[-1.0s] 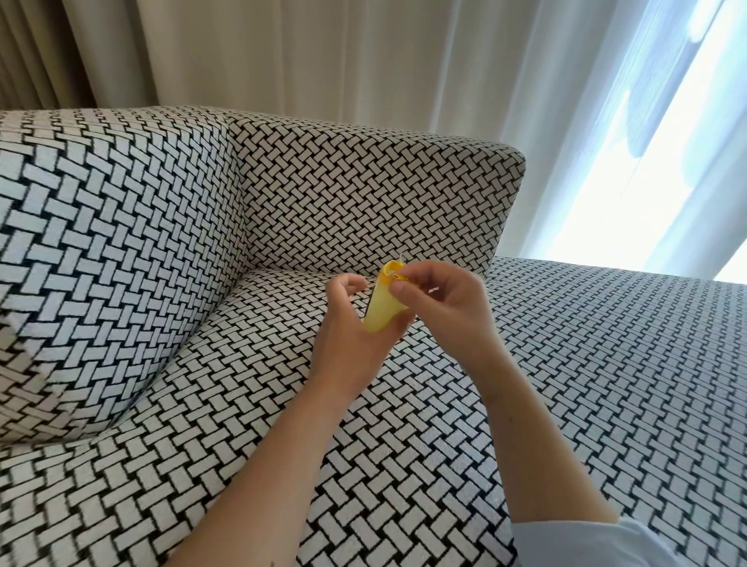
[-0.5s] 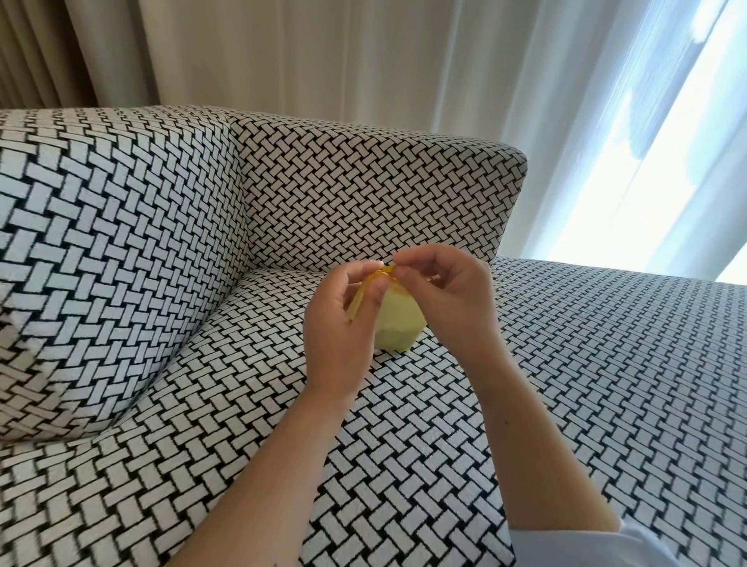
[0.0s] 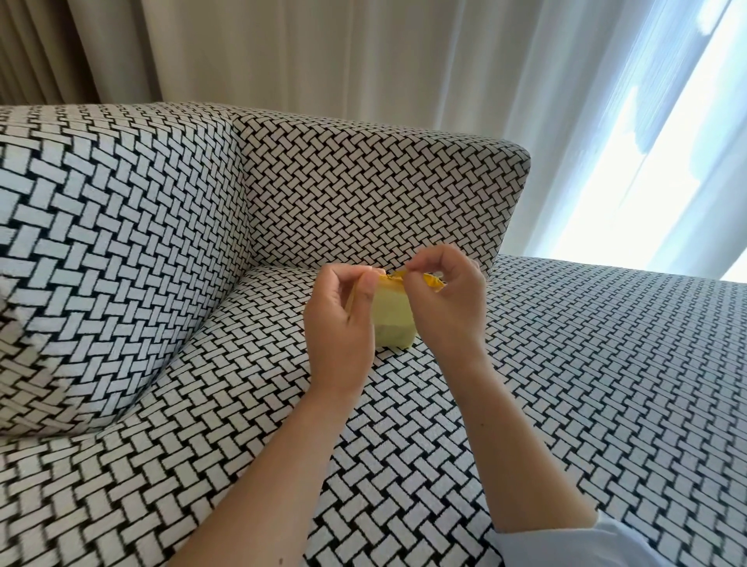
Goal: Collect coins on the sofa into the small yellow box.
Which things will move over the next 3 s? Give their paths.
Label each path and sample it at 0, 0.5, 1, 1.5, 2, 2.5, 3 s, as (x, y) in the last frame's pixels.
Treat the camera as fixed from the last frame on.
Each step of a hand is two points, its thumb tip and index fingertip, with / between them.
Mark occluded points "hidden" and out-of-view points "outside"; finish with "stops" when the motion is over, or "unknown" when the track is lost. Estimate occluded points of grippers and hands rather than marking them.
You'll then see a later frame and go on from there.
small yellow zipper pouch: (392, 311) (367, 315) (374, 326) (325, 437) outside hidden outside
left hand: (370, 267)/(370, 271) (336, 278)/(323, 273) (357, 300)/(348, 309) (294, 389)/(290, 413) outside unknown
right hand: (410, 276)/(406, 265) (415, 287)/(419, 273) (397, 312)/(397, 320) (357, 399)/(354, 417) outside unknown

